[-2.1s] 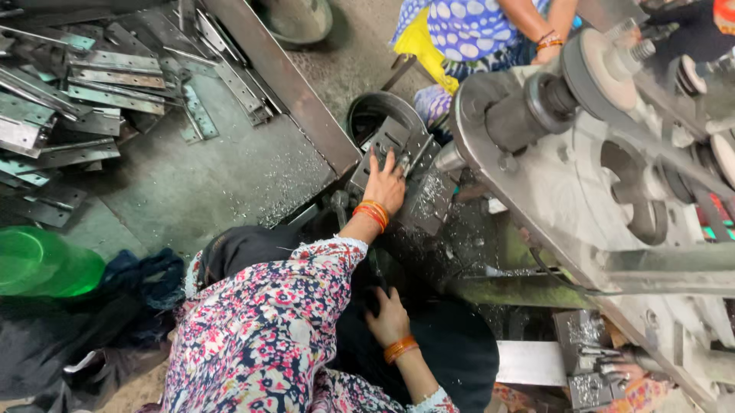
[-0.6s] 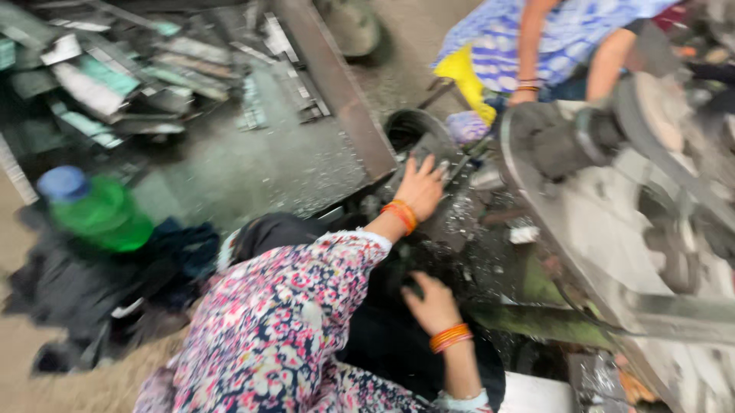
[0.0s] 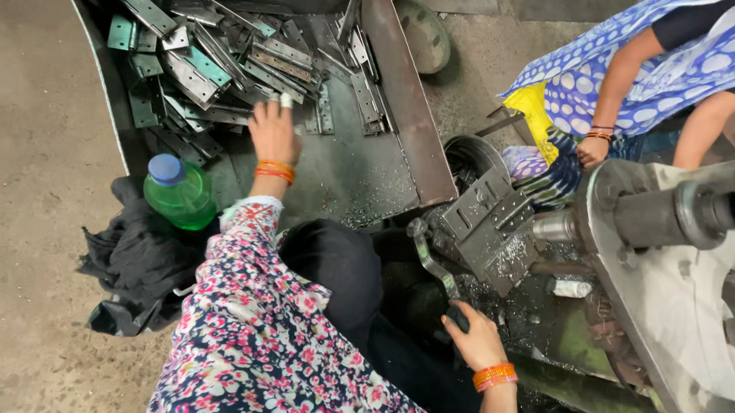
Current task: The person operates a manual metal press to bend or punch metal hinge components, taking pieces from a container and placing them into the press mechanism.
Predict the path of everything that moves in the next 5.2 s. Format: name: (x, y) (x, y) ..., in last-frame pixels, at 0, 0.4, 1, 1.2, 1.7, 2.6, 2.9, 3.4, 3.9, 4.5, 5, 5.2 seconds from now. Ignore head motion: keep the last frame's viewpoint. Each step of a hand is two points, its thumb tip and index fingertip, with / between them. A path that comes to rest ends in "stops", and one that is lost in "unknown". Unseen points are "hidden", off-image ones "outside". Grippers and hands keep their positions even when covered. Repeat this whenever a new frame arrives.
metal press lever with black grip: (441, 275) (445, 286) (441, 305) (441, 311) (443, 318) (429, 278) (432, 280) (438, 291) stops
dark steel hinge: hidden hidden (264, 18) (272, 24) (272, 28) (319, 166) (352, 168) (494, 293) (494, 293) (497, 283) (472, 252) (476, 243)
bunch of shiny steel hinges: hidden hidden (260, 24) (262, 30) (268, 37) (329, 164) (313, 172) (322, 159) stops
left hand: (289, 132)/(283, 101) (292, 89)/(285, 77) (270, 33)/(266, 34) (272, 46)/(268, 48) (287, 42)/(283, 46) (318, 160)/(318, 161) (369, 177)/(355, 166) (465, 279)/(482, 273) (467, 278)/(487, 276) (479, 273)/(497, 263) (457, 234)/(476, 214) (450, 257)/(464, 239)
right hand: (444, 319)/(455, 301) (451, 334)/(460, 315) (441, 353)/(449, 332) (442, 352)/(450, 333) (446, 354)/(453, 338) (438, 327)/(447, 310) (438, 331)/(447, 312) (491, 307)/(512, 292) (492, 301)/(499, 300) (498, 295)/(507, 297) (462, 288)/(470, 272) (460, 283)/(471, 263)

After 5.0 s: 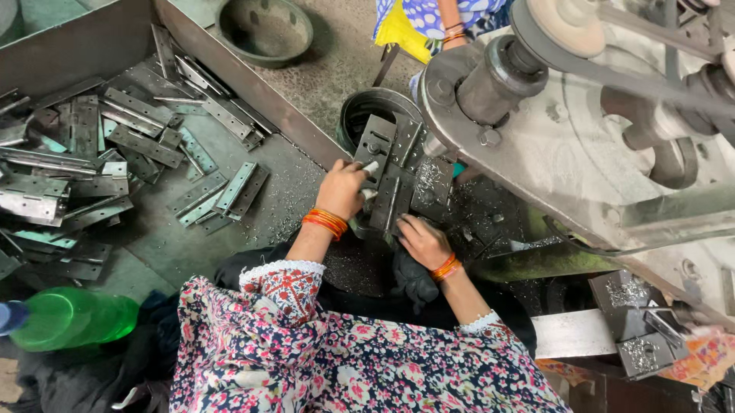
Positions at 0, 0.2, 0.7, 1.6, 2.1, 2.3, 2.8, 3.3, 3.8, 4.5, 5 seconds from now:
metal press lever with black grip: (394, 244) (394, 244) (393, 245) (392, 248) (391, 247) (390, 251) (391, 248) (383, 261) (390, 254) (394, 251) (399, 255)
dark steel hinge: (392, 202) (395, 192) (397, 183) (402, 163) (403, 157) (403, 155) (408, 151) (409, 138) (398, 184) (400, 190) (441, 208)
left hand: (370, 195)/(374, 169) (380, 216)/(384, 194) (386, 211)/(384, 200) (396, 194)/(391, 190) (394, 191)/(391, 183) (396, 186)/(394, 179) (396, 187)/(393, 180) (398, 175)/(395, 165) (387, 219)/(383, 214) (392, 218)/(397, 205) (403, 203)/(409, 191)
right hand: (403, 237)/(400, 220) (402, 232)/(399, 211) (396, 276)/(401, 243) (393, 285)/(405, 244) (392, 291)/(403, 249) (391, 296)/(402, 256) (392, 291)/(402, 250) (378, 312)/(389, 274) (394, 290)/(400, 261) (406, 271)/(411, 247) (449, 229)/(457, 218)

